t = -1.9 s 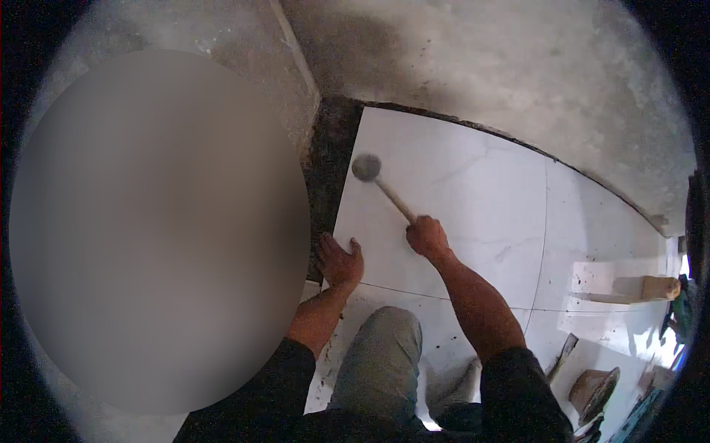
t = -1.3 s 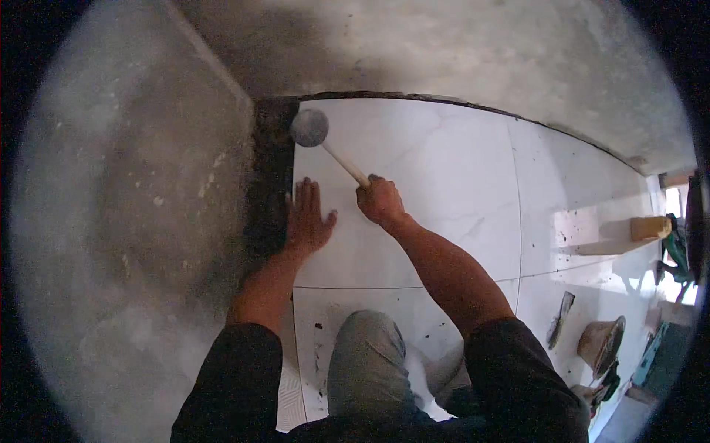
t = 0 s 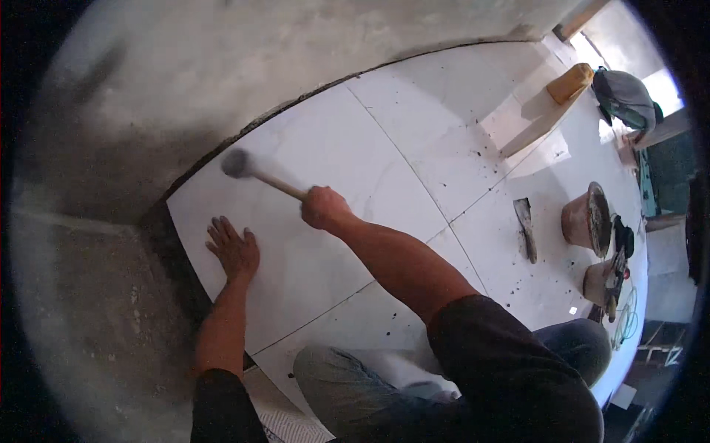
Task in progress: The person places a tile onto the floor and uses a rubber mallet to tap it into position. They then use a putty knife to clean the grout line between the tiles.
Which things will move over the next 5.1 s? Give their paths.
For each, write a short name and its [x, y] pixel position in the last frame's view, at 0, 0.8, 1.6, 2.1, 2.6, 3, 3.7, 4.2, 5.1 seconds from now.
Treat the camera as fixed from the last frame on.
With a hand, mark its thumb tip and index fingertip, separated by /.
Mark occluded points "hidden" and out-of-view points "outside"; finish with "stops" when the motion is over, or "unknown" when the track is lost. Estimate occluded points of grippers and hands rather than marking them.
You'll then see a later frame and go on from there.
rubber mallet with wooden handle: [260, 175] [235, 162] [373, 173] [531, 267] [522, 248] [501, 223] [269, 141] [280, 149] [274, 144]
right hand: [299, 207]/[306, 204] [293, 197]/[298, 198] [438, 203]/[444, 202] [521, 291]/[527, 298] [513, 283]/[519, 292] [501, 258]/[506, 267] [303, 186]/[321, 192] [313, 188]/[327, 197] [306, 187]/[318, 201]

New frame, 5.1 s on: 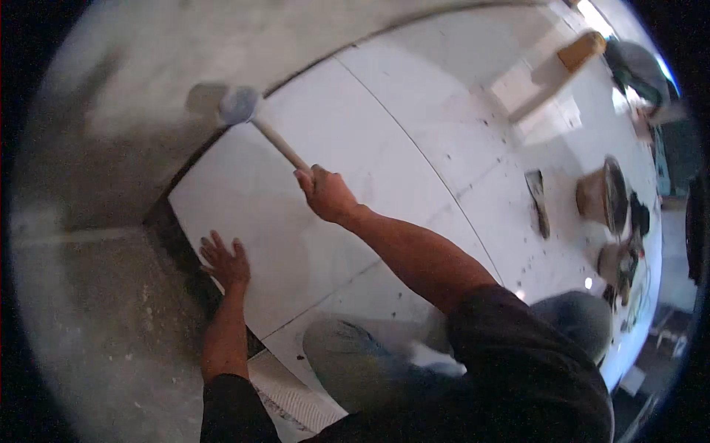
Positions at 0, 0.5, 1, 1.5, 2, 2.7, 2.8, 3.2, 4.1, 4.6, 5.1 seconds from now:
rubber mallet with wooden handle: [264, 128] [269, 143] [378, 75] [516, 226] [501, 216] [516, 181] [517, 187] [514, 195] [521, 203] [430, 138] [285, 155]
left hand: [237, 242]/[212, 233] [234, 242]/[210, 234] [233, 244]/[211, 235] [261, 213]/[238, 199] [359, 85]/[336, 68] [462, 228]/[454, 195] [466, 245]/[461, 213] [448, 262]/[445, 239] [360, 297]/[343, 269] [258, 354]/[245, 347] unknown
right hand: [300, 169]/[316, 181] [308, 184]/[324, 193] [411, 115]/[418, 122] [495, 242]/[503, 233] [501, 239]/[507, 247] [507, 215]/[516, 234] [509, 220]/[516, 239] [505, 230]/[513, 248] [509, 240]/[515, 258] [461, 191]/[472, 194] [327, 188]/[349, 187]

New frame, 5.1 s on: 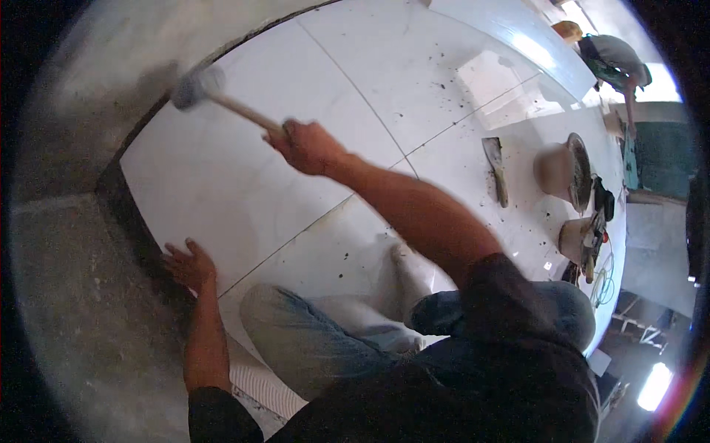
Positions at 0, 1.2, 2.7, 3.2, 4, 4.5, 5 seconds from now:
rubber mallet with wooden handle: [227, 103] [234, 180] [166, 303] [156, 295] [170, 269] [266, 341] [264, 212]
right hand: [267, 136]/[292, 138] [289, 199]/[283, 194] [176, 282]/[172, 275] [173, 278]/[169, 268] [228, 293]/[231, 268] [323, 341]/[319, 323] [303, 257]/[313, 246]

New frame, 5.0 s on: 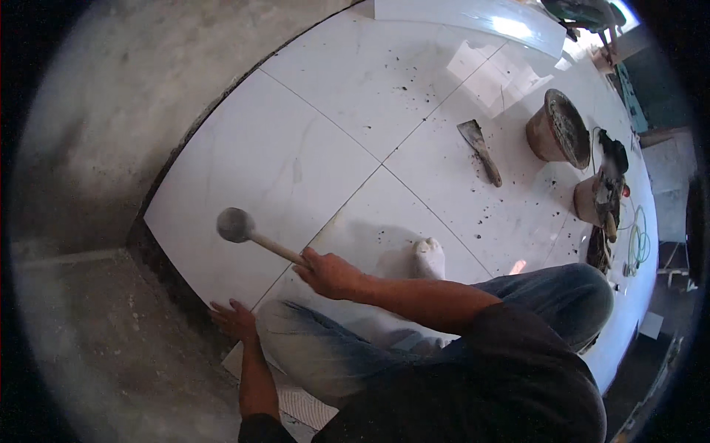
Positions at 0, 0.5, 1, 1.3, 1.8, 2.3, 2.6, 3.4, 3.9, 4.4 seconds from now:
rubber mallet with wooden handle: [260, 239] [226, 242] [208, 269] [204, 263] [203, 220] [190, 213] [166, 207] [171, 187] [191, 188] [262, 192]
left hand: [233, 301]/[213, 301] [246, 296]/[223, 277] [246, 293]/[219, 282] [235, 288]/[207, 287] [233, 275]/[205, 266] unknown
right hand: [299, 273]/[309, 262] [264, 260]/[275, 252] [263, 270]/[267, 264] [254, 259]/[257, 251] [231, 228]/[239, 220] [218, 215]/[227, 208] [204, 214]/[213, 210] [204, 207]/[216, 200] [217, 198]/[229, 194] [299, 221]/[311, 221]

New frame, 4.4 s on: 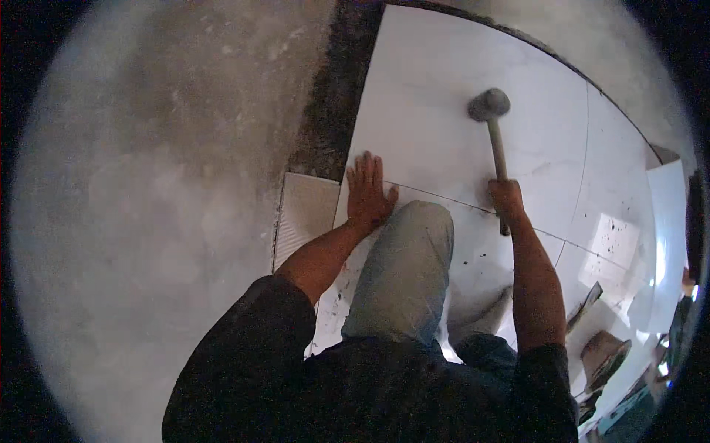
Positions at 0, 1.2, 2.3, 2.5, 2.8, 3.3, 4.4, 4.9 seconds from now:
rubber mallet with wooden handle: [494, 133] [539, 122] [557, 103] [543, 94] [541, 97] [543, 111] [487, 89] [495, 95]
left hand: [393, 186]/[373, 159] [451, 188]/[447, 149] [468, 213]/[488, 184] unknown
right hand: [486, 183]/[490, 194] [528, 156]/[519, 167] [531, 152]/[522, 167] [529, 149]/[522, 153] [528, 147]/[515, 162] [538, 155]/[531, 162] [493, 130]/[495, 140] [498, 143]/[503, 153]

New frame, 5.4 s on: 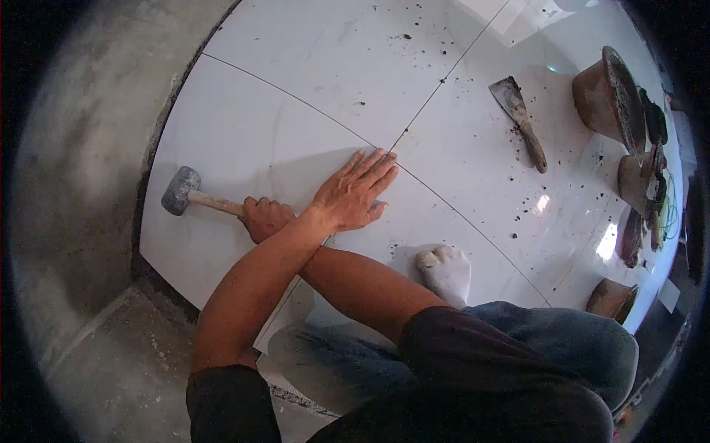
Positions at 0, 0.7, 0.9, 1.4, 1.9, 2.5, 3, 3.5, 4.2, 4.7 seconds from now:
rubber mallet with wooden handle: [201, 198] [199, 197] [198, 196] [204, 188] [182, 186] [187, 206] [187, 206] [187, 206] [238, 249] [262, 245]
left hand: [383, 205]/[395, 169] [404, 152]/[395, 103] [353, 95]/[318, 66] [176, 241]/[161, 244] [168, 251]/[156, 258] [165, 242]/[149, 243] [159, 237]/[143, 239] [163, 241]/[152, 251] [288, 305]/[261, 308] [281, 309]/[257, 318]
right hand: [244, 219]/[256, 211] [250, 224]/[255, 211] [251, 226]/[254, 212] [248, 209]/[261, 202] [223, 201]/[241, 193] [220, 74]/[225, 44] [211, 87]/[210, 56] [220, 162]/[224, 126] [293, 243]/[289, 223] [321, 228]/[320, 208]

